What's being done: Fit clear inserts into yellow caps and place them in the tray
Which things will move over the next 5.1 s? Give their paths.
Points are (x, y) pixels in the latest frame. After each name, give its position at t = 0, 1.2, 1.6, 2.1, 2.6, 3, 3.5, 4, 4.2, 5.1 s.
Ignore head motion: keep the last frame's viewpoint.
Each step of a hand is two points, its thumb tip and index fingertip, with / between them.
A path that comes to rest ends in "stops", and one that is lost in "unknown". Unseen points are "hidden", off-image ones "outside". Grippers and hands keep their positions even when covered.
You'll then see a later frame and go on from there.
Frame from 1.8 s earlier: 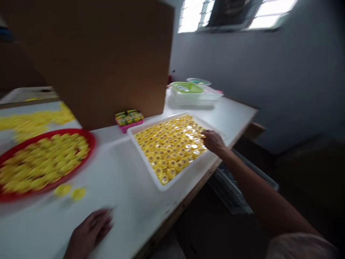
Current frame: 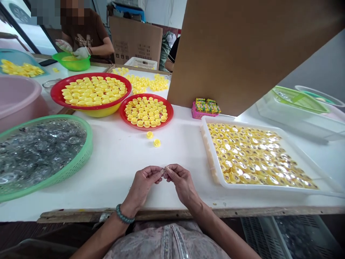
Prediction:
yellow cap: (157, 143) (157, 143) (157, 143) (160, 143) (160, 164) (162, 163) (163, 163) (161, 167) stops
clear round insert: (164, 173) (164, 174) (166, 164) (182, 161) (173, 167) (162, 162) (163, 162) (162, 166) stops
left hand: (163, 172)/(163, 170) (167, 174)/(163, 164) (170, 162)/(166, 157) (162, 145)/(161, 142) (162, 167)/(164, 160) (159, 165)/(160, 157) (159, 163)/(162, 157) (160, 166)/(162, 159) stops
right hand: (168, 169)/(166, 171) (163, 180)/(162, 174) (167, 170)/(164, 161) (178, 165)/(179, 157) (173, 171)/(170, 163) (165, 164)/(160, 162) (166, 163)/(163, 162) (165, 169)/(164, 169) (166, 170)/(160, 165) (167, 171)/(163, 168)

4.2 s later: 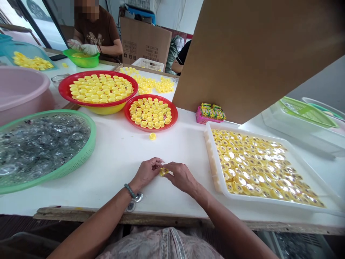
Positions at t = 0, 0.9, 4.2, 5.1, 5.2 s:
yellow cap: (153, 135) (153, 135) (153, 135) (150, 149) (149, 151)
left hand: (162, 169)/(164, 163) (162, 169)/(164, 165) (183, 167)/(179, 163) (148, 151)/(152, 150) (147, 152)/(152, 151)

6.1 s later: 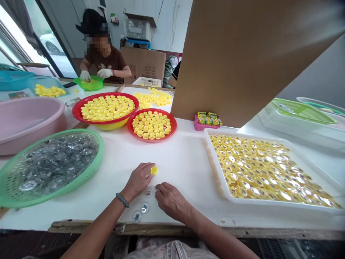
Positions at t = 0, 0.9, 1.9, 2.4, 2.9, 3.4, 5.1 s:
yellow cap: (154, 170) (153, 168) (158, 175) (158, 176) (158, 180) (160, 177) (320, 166)
clear round insert: hidden (165, 174) (162, 173) (157, 174) (157, 177) (159, 175) (329, 167)
left hand: (151, 174)/(156, 165) (164, 174)/(163, 175) (161, 177)/(162, 173) (160, 178)/(160, 166) (158, 176)/(159, 167) (160, 173)/(158, 170) unknown
right hand: (159, 197)/(159, 200) (169, 177)/(167, 173) (164, 176)/(158, 171) (163, 177)/(156, 175) (162, 177)/(160, 180) (161, 180)/(159, 179) (303, 167)/(306, 164)

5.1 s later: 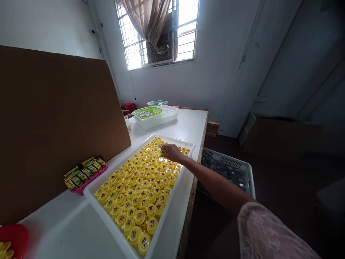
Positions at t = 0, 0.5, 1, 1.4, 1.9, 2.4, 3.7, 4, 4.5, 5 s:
yellow cap: (163, 151) (158, 158) hidden hidden hidden hidden hidden hidden hidden hidden
small round red tray: (10, 243) (10, 243) (10, 243) (10, 243) outside outside outside stops
clear round insert: (163, 150) (159, 157) hidden hidden hidden hidden hidden hidden hidden hidden
right hand: (160, 157)/(160, 153) (159, 159)/(158, 156) (158, 158)/(154, 154) outside outside outside outside unknown

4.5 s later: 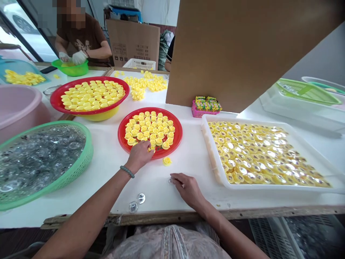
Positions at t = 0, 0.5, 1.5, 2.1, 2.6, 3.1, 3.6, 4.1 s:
yellow cap: (151, 148) (155, 156) (164, 174) (163, 175) (163, 175) (165, 175) (166, 176) (166, 177)
clear round insert: (171, 180) (179, 175) (178, 179) (169, 181) (168, 186) (170, 175) (167, 175) (167, 177)
left hand: (152, 149)/(150, 149) (156, 150)/(153, 145) (167, 177)/(168, 171) (168, 180)/(167, 182) (165, 182)/(165, 185) (162, 177)/(165, 174) (161, 175)/(167, 174) (167, 174)/(166, 174)
right hand: (176, 180)/(170, 177) (186, 177)/(179, 173) (180, 180)/(179, 182) (173, 182)/(169, 181) (168, 190)/(167, 182) (171, 178)/(167, 171) (171, 177)/(168, 175) (170, 178)/(170, 178)

